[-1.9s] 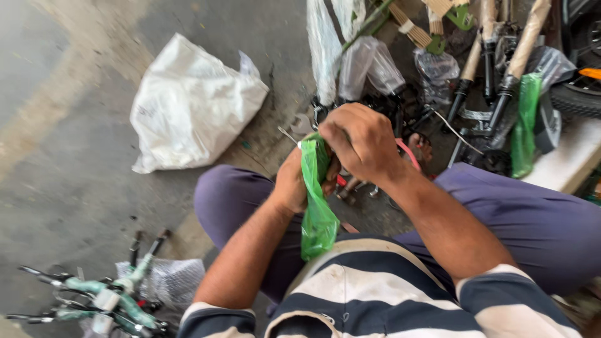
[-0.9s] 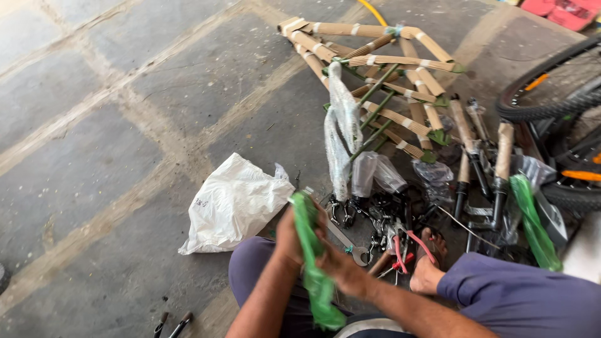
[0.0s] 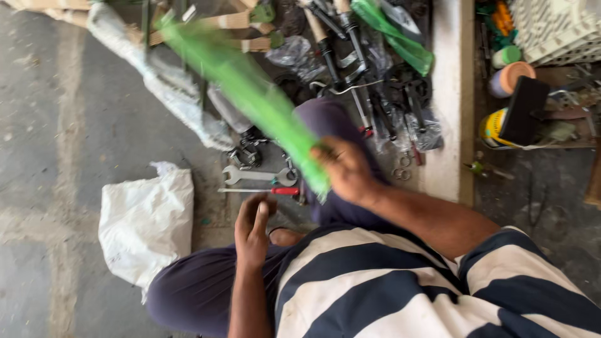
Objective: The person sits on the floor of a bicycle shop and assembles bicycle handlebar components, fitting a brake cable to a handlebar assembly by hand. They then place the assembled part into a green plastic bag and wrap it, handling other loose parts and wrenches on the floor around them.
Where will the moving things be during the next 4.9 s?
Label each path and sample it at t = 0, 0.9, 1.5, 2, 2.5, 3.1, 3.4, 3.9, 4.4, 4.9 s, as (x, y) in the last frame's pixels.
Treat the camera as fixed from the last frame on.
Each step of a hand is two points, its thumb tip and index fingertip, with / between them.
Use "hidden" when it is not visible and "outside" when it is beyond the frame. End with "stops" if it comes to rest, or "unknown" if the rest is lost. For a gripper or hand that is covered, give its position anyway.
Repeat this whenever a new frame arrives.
green plastic-wrapped bicycle part: (252, 99) (423, 59) (409, 69) stops
green plastic sleeve bag: (394, 38) (394, 38) (377, 36) outside (292, 123) (205, 176) (150, 182) (16, 188) (242, 147) (308, 211)
black bicycle kickstand: hidden hidden hidden hidden hidden (217, 173) (254, 165) (231, 128) (226, 166) (254, 234)
left hand: (263, 206)/(265, 196) (280, 216)/(273, 212) (280, 222)/(274, 219) (298, 188)/(293, 186) (196, 161)/(195, 151) (119, 164)/(116, 142) (35, 180)/(36, 167) (8, 231)/outside (179, 149)/(149, 149) (242, 183)/(234, 157)
right hand: (314, 153)/(309, 160) (410, 92)/(422, 85) (388, 62)/(397, 41) (432, 0)/(426, 14) (290, 129)/(269, 115) (306, 193)/(283, 181) (293, 192)/(275, 184) (279, 154)/(284, 162) (279, 188)/(265, 168) (269, 153)/(259, 156)

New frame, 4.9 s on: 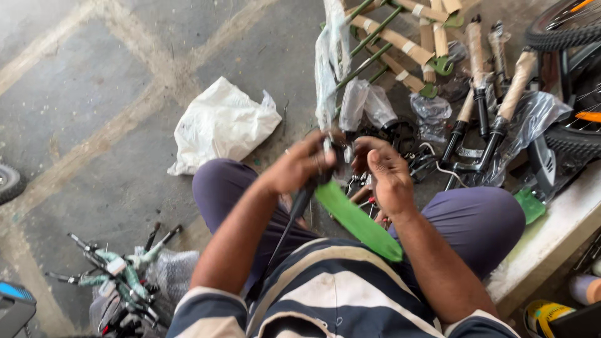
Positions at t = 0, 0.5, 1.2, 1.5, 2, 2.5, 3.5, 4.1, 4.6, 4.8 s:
green plastic sleeve bag: (359, 221) (352, 229) (344, 232) (342, 233) (346, 237) (351, 236) (350, 233) hidden hidden hidden
black bicycle kickstand: (302, 199) (331, 204) (330, 208) (330, 209) (326, 226) (328, 231) (329, 221) (327, 201) stops
left hand: (332, 158)/(341, 137) (341, 216)/(340, 193) (340, 216)/(336, 183) (341, 219)/(338, 183) (326, 208)/(331, 185) (329, 211)/(334, 190) (331, 227)/(334, 192) (329, 209)/(330, 187) (326, 206)/(329, 186) (323, 206)/(329, 188)
right hand: (367, 158)/(357, 153) (347, 196)/(340, 200) (349, 206)/(342, 204) (349, 207)/(342, 207) (342, 199)/(333, 210) (334, 205)/(333, 211) (355, 189)/(343, 198) (336, 199)/(334, 196) (340, 196)/(335, 198) (330, 199)/(328, 200)

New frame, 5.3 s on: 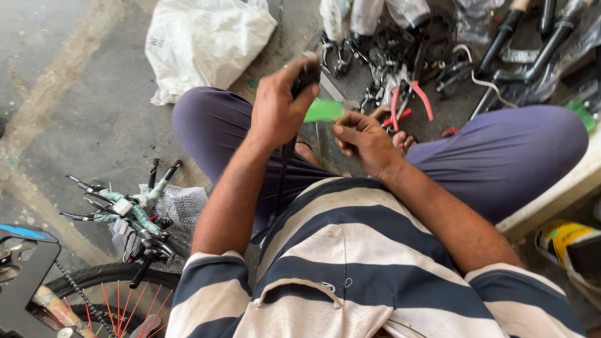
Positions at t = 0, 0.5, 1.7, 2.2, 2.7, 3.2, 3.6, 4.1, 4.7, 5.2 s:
green plastic sleeve bag: (322, 111) (308, 68) (218, 109) (210, 132) (187, 155) (179, 129) (185, 73) (185, 73) (216, 55) (258, 63)
black bicycle kickstand: (287, 150) (318, 93) (332, 91) (316, 120) (310, 129) (305, 137) (301, 131) (345, 103) (346, 116) (341, 118)
left hand: (317, 88)/(316, 60) (190, 37)/(190, 16) (115, 115)/(131, 110) (109, 121)/(101, 119) (255, 117)/(243, 115) (263, 118)/(255, 112) (253, 122)/(236, 108) (177, 73)/(169, 68) (226, 52)/(219, 40) (268, 88)/(276, 82)
right hand: (337, 128)/(333, 128) (341, 140)/(355, 134) (360, 119)/(381, 116) (347, 145)/(349, 134) (342, 154)/(346, 143) (335, 154)/(344, 148) (330, 153)/(342, 147) (338, 115)/(353, 111) (341, 115)/(351, 115) (294, 104)/(290, 80)

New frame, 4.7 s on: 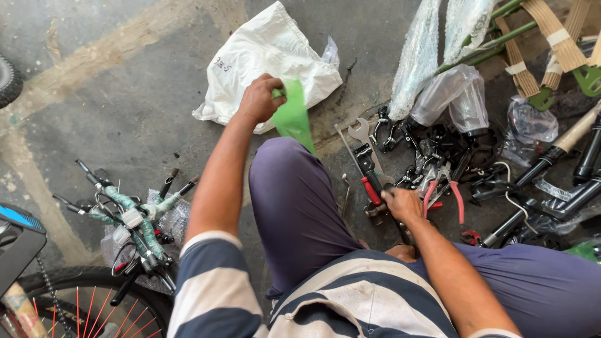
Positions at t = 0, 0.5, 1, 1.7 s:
green plastic sleeve bag: (293, 115) (372, 185) (384, 218) (393, 94)
black bicycle kickstand: (377, 186) (383, 199) (392, 222) (370, 174)
left hand: (289, 99)/(287, 85) (344, 176)/(354, 172) (353, 200)/(346, 188) (357, 102)/(353, 98)
right hand: (375, 186)/(382, 187) (365, 199)/(370, 177) (396, 200)/(401, 188) (368, 190)/(381, 189)

